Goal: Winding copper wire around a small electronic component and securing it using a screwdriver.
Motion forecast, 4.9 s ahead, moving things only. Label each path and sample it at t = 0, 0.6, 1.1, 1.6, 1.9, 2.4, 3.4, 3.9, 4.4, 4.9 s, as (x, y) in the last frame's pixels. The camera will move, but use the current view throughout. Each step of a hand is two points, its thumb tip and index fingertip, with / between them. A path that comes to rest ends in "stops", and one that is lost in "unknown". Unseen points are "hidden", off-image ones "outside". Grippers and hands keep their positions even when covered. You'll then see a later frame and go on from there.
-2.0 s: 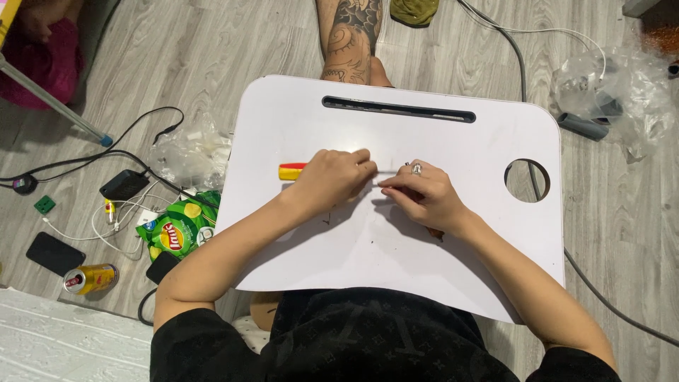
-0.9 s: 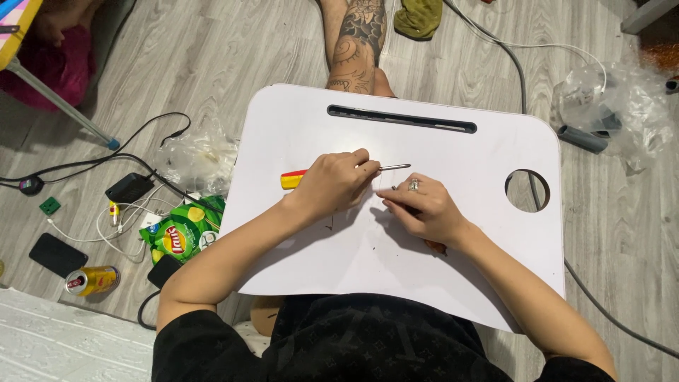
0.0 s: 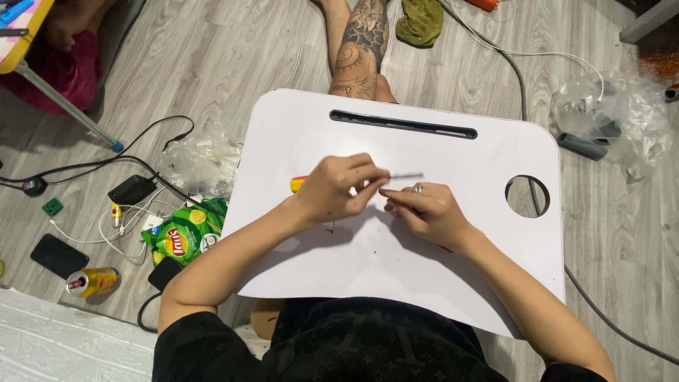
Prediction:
red and yellow screwdriver: (354, 179) (350, 190) (358, 200) (350, 200) (346, 179) (344, 197) (345, 181) (350, 203) (351, 188) (360, 207)
copper-wound motor armature: (446, 241) (455, 238) (458, 202) (463, 205) (464, 205) (468, 210) (457, 208) stops
left hand: (382, 179)/(383, 179) (375, 196)/(377, 195) (387, 204)/(387, 205) (375, 211)/(383, 198) (370, 181)/(372, 181) (371, 209)/(369, 208) (371, 183)/(371, 183) (377, 215)/(376, 214) (385, 191)/(382, 190) (387, 216)/(387, 217)
right hand: (392, 202)/(384, 197) (403, 185)/(406, 191) (387, 209)/(381, 207) (397, 187)/(393, 187) (392, 200)/(389, 200) (399, 191)/(397, 191) (385, 212)/(381, 209) (406, 190)/(402, 191) (387, 210)/(382, 209) (405, 189)/(403, 189)

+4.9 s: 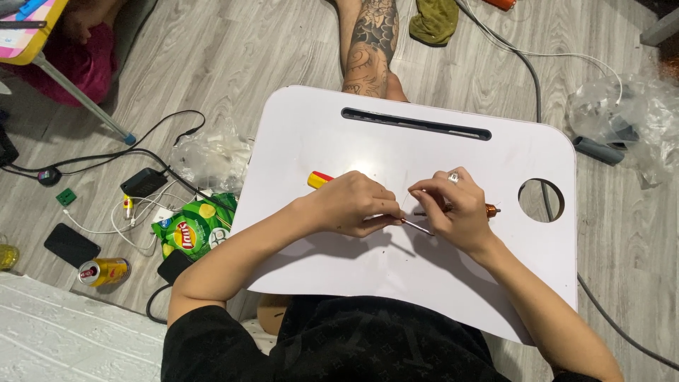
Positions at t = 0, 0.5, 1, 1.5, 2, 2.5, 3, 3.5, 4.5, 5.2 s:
red and yellow screwdriver: (368, 206) (356, 178) (357, 196) (369, 204) (360, 184) (360, 197) (358, 181) (356, 194) (362, 196) (358, 189)
left hand: (396, 216)/(395, 217) (383, 175)/(383, 177) (384, 206)/(384, 204) (398, 209)/(394, 210) (386, 183)/(386, 185) (388, 210)/(387, 207) (386, 180)/(384, 185) (380, 208)/(380, 205) (390, 207)/(388, 206) (383, 196)/(383, 193)
right hand: (414, 189)/(413, 189) (398, 208)/(396, 209) (409, 190)/(406, 190) (408, 199)/(401, 198) (402, 208)/(396, 207) (413, 191)/(409, 190) (402, 205)/(399, 203) (406, 192)/(404, 193) (407, 194)/(406, 193) (401, 194)/(401, 197)

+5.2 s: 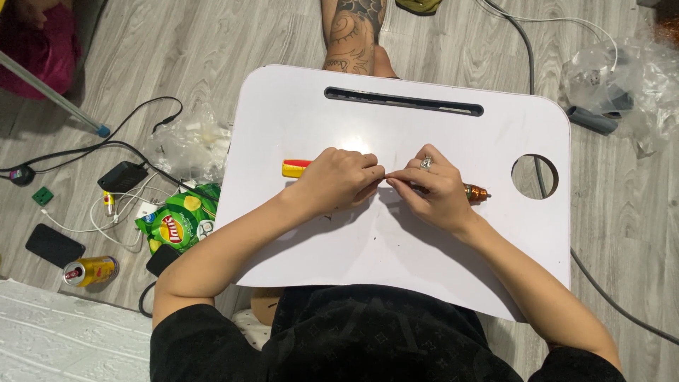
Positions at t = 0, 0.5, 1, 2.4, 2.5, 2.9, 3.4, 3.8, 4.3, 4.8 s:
red and yellow screwdriver: (347, 173) (350, 167) (351, 177) (355, 165) (357, 168) (361, 178) (365, 200) (337, 194) (349, 163) (349, 187)
copper-wound motor armature: (465, 192) (461, 193) (465, 192) (461, 192) (459, 189) (439, 170) (416, 159) (462, 181) (454, 192) hidden
left hand: (372, 179)/(372, 176) (380, 162)/(382, 161) (383, 179)/(381, 176) (382, 160)/(389, 164) (386, 161)/(390, 166) (393, 177)/(397, 174) (394, 211)/(396, 207) (369, 211)/(373, 198) (378, 163)/(383, 156) (377, 197)/(389, 181)
right hand: (391, 177)/(391, 179) (393, 177)/(385, 171) (396, 177)/(393, 174) (395, 177)/(389, 173) (392, 180)/(387, 176) (386, 191)/(382, 185) (387, 195)/(380, 196) (384, 191)/(408, 195) (389, 195)/(382, 191) (405, 179)/(396, 188)

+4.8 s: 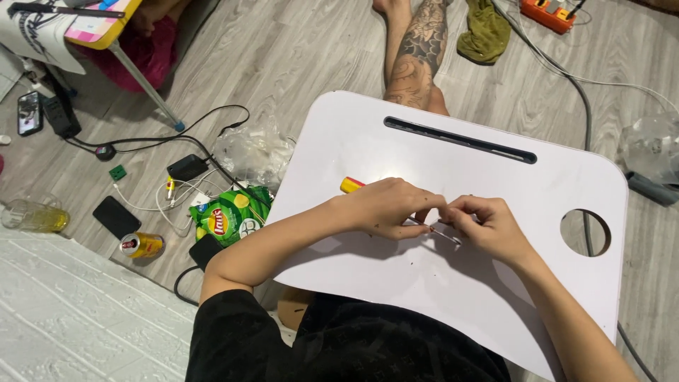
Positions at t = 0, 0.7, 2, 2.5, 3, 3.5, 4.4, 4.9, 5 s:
red and yellow screwdriver: (398, 211) (403, 218) (392, 219) (388, 201) (408, 217) (390, 201) (389, 200) (405, 223) (399, 222)
copper-wound motor armature: hidden hidden hidden (502, 242) (480, 205) (496, 215) (499, 208) (489, 203) (494, 202)
left hand: (423, 225)/(438, 213) (432, 236)/(431, 233) (414, 242)/(411, 238) (412, 207)/(413, 206) (438, 233)/(432, 230) (412, 213)/(414, 210) (412, 207)/(413, 208) (432, 238)/(432, 235) (423, 239)/(420, 236)
right hand: (452, 213)/(442, 221) (441, 222)/(440, 225) (436, 247)/(440, 250) (436, 230)/(428, 224) (439, 226)/(435, 223) (432, 228)/(437, 229) (438, 229)/(435, 224) (444, 226)/(444, 224) (446, 229)/(453, 231)

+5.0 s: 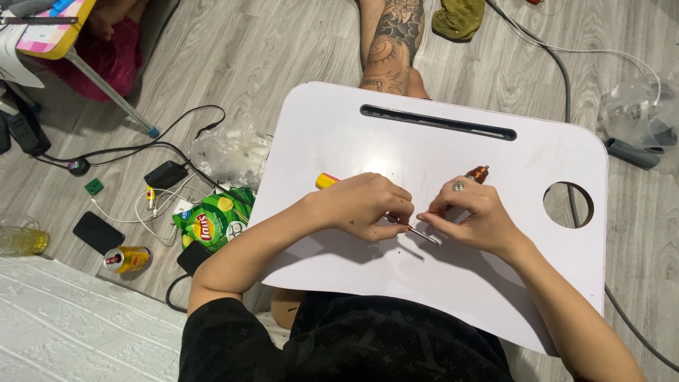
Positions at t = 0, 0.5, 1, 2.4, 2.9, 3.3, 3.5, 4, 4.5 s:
red and yellow screwdriver: (377, 211) (377, 185) (365, 201) (367, 202) (372, 187) (380, 208) (377, 194) (368, 185) (374, 180)
copper-wound motor armature: (470, 181) (462, 190) (474, 187) (453, 175) (455, 182) (461, 174) (463, 169) (432, 166) (410, 167)
left hand: (402, 226)/(399, 224) (405, 187)/(404, 189) (392, 214)/(390, 210) (392, 213)/(392, 212) (404, 188)/(401, 189) (398, 213)/(402, 213) (398, 199)/(401, 203) (389, 189)/(397, 191) (394, 174)/(400, 176)
right hand: (425, 213)/(433, 215) (414, 212)/(406, 202) (420, 199)/(420, 201) (416, 207)/(414, 205) (413, 209)/(407, 200) (412, 202)/(412, 201) (419, 199)/(419, 199) (415, 202)/(417, 200) (416, 199)/(414, 196)

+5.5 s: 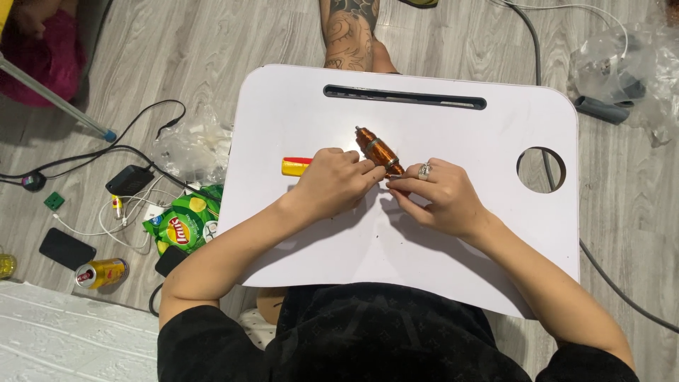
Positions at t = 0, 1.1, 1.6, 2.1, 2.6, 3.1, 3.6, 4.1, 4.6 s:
copper-wound motor armature: (379, 153) (380, 187) (370, 180) (366, 183) (373, 183) (377, 182) (373, 182) (382, 184) (373, 182)
left hand: (361, 176)/(373, 173) (389, 178)/(389, 174) (374, 171)/(373, 169) (378, 161)/(379, 160) (383, 178)/(377, 179) (388, 176)/(388, 173) (379, 172)/(378, 170) (391, 174)/(389, 170) (369, 169)/(374, 166)
right hand: (393, 187)/(393, 188) (398, 167)/(395, 169) (398, 181)/(396, 182) (397, 185)/(393, 187) (408, 171)/(406, 172) (400, 173)/(396, 165) (396, 182)/(399, 182) stops

